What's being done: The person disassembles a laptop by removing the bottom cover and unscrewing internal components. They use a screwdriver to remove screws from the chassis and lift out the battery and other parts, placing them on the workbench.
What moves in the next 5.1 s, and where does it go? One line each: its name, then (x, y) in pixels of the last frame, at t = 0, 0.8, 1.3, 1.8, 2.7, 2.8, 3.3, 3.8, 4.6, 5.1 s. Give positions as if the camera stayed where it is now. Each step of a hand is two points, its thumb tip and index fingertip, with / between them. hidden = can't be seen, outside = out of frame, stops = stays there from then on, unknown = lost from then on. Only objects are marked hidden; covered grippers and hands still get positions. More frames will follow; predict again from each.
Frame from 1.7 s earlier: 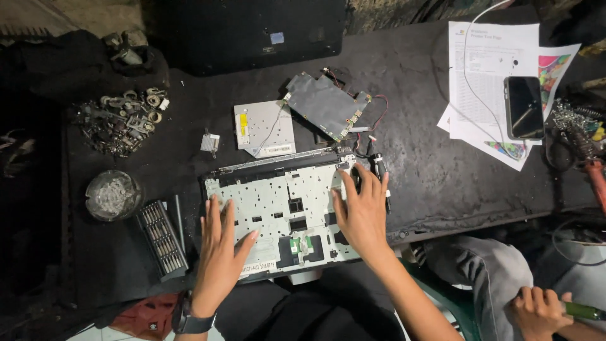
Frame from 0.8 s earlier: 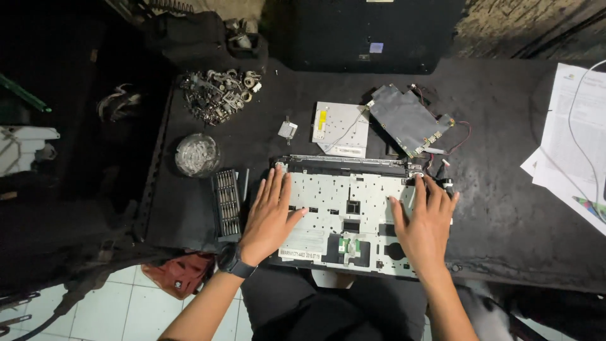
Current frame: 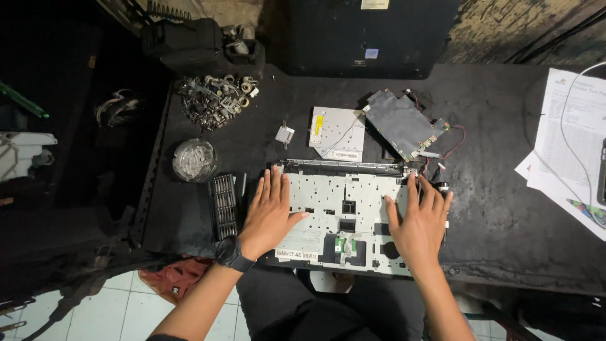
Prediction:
black and silver screwdriver: (442, 194) (442, 194) (442, 194) (442, 194) (442, 194) (442, 194) (442, 194) (442, 194) (442, 194) (470, 186)
left hand: (309, 214)/(285, 178) (281, 183)/(277, 161) (281, 182)/(277, 160) (280, 180)/(277, 159) (279, 182)/(277, 159) (279, 182)/(277, 159) (278, 182)/(276, 160) (279, 182)/(276, 160) (339, 153)/(335, 149) (349, 143)/(344, 141)
right hand: (386, 198)/(411, 177) (409, 184)/(422, 172) (410, 183)/(420, 169) (409, 182)/(416, 167) (408, 182)/(415, 167) (408, 181)/(415, 167) (409, 180)/(415, 166) (408, 180)/(415, 166) (439, 193)/(454, 184) (433, 200)/(454, 183)

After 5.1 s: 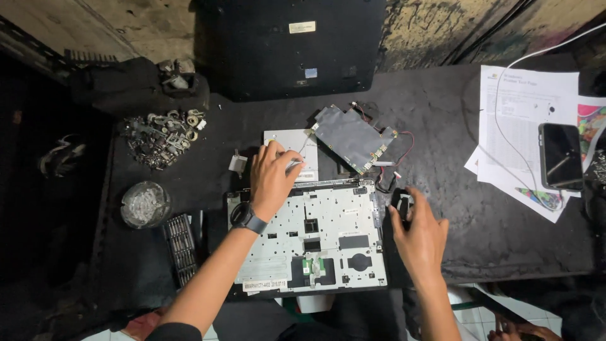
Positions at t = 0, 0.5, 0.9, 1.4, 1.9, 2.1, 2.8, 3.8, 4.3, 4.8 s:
black and silver screwdriver: (403, 208) (404, 222) (397, 258) (297, 322) (379, 303) (379, 296) (374, 272) (367, 169) (340, 178) (345, 191)
left hand: (303, 165)/(298, 163) (302, 164)/(300, 164) (311, 215)/(311, 213) (338, 290)/(324, 269) (344, 299)/(328, 271) (344, 297)/(327, 269) (355, 280)/(339, 258) (373, 250)/(370, 213) stops
right hand: (392, 210)/(409, 191) (399, 215)/(416, 197) (412, 231)/(422, 207) (386, 260)/(424, 238) (395, 294)/(448, 312) (392, 291)/(443, 304) (379, 281)/(427, 280) (393, 184)/(421, 168) (378, 182)/(399, 159) (371, 182)/(391, 159)

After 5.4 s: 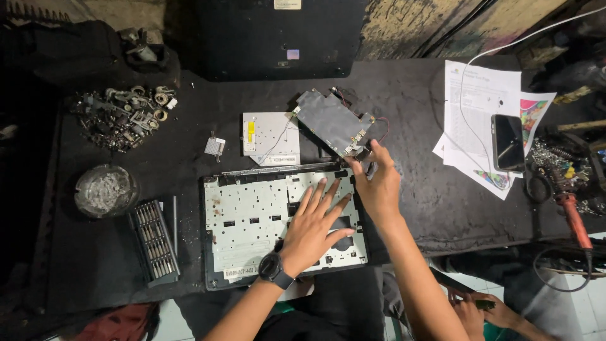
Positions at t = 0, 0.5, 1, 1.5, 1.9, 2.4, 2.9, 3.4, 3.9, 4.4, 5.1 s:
black and silver screwdriver: (364, 154) (359, 154) (363, 156) (363, 155) (359, 152) (361, 152) (361, 152) (363, 154) (355, 153) (357, 156) (380, 172)
left hand: (356, 230)/(351, 196) (355, 230)/(350, 196) (356, 230)/(351, 195) (356, 230)/(351, 195) (355, 229)/(351, 195) (355, 230)/(350, 195) (354, 230)/(349, 196) (354, 231)/(350, 196) (286, 150)/(289, 142) (286, 141)/(283, 142) (289, 239)/(293, 235)
right hand: (351, 163)/(376, 142) (346, 165)/(370, 142) (349, 166)/(376, 143) (352, 165)/(375, 144) (351, 164)/(374, 140) (348, 163)/(373, 140) (352, 166)/(379, 141) (357, 166)/(379, 145) (351, 169)/(364, 143) (349, 169)/(367, 146) (355, 181)/(402, 166)

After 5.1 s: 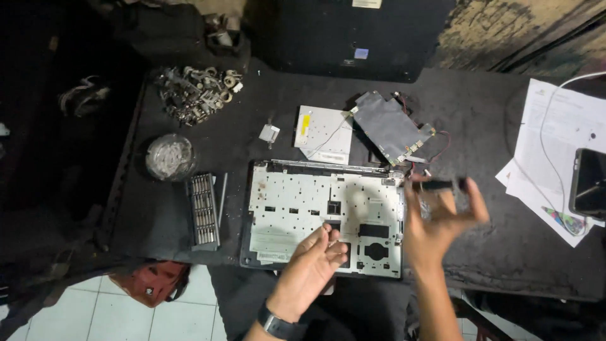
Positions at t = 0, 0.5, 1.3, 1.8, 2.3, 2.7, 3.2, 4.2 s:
black and silver screwdriver: (436, 186) (398, 260) (388, 260) (347, 234) (277, 137) (281, 140) (274, 144) (255, 150)
left hand: (326, 234)/(331, 231) (333, 252)/(344, 250) (332, 253)/(343, 252) (292, 231)/(309, 217) (284, 220)/(266, 187) (286, 219)/(266, 186) (286, 219)/(268, 188) (292, 221)/(273, 186)
right hand: (405, 190)/(462, 184) (376, 256)/(430, 266) (362, 255)/(420, 273) (336, 229)/(377, 241) (268, 153)/(292, 124) (272, 156)/(294, 128) (270, 157)/(287, 131) (263, 168)/(253, 150)

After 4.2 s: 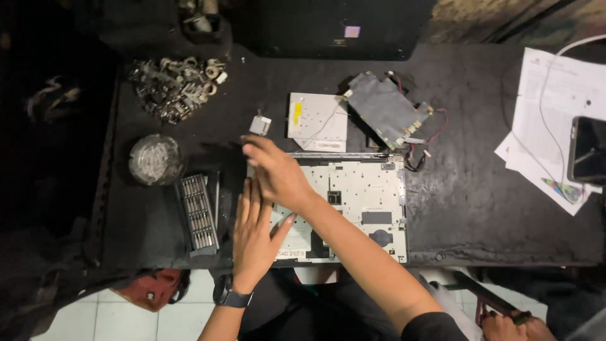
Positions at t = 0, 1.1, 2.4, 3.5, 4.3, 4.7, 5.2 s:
right hand: (258, 165)/(246, 147) (257, 163)/(241, 143) (261, 162)/(239, 144) (256, 162)/(236, 142) (252, 166)/(238, 143) (258, 159)/(235, 143) (258, 166)/(232, 145)

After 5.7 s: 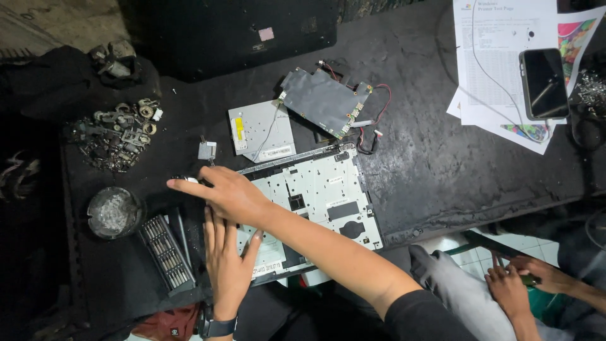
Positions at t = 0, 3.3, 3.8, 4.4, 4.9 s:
black and silver screwdriver: (191, 181) (415, 278) (374, 168) (355, 157) (358, 155)
laptop motherboard with grey backing: (323, 101) (334, 185) (323, 193) stops
left hand: (259, 234)/(231, 205) (293, 196)/(300, 198) (274, 216)/(301, 217) (306, 210)/(300, 201) (305, 209)/(302, 202)
right hand: (209, 186)/(172, 180) (406, 276)/(405, 275) (356, 166)/(359, 155) (345, 160)/(351, 150) (346, 157)/(352, 150)

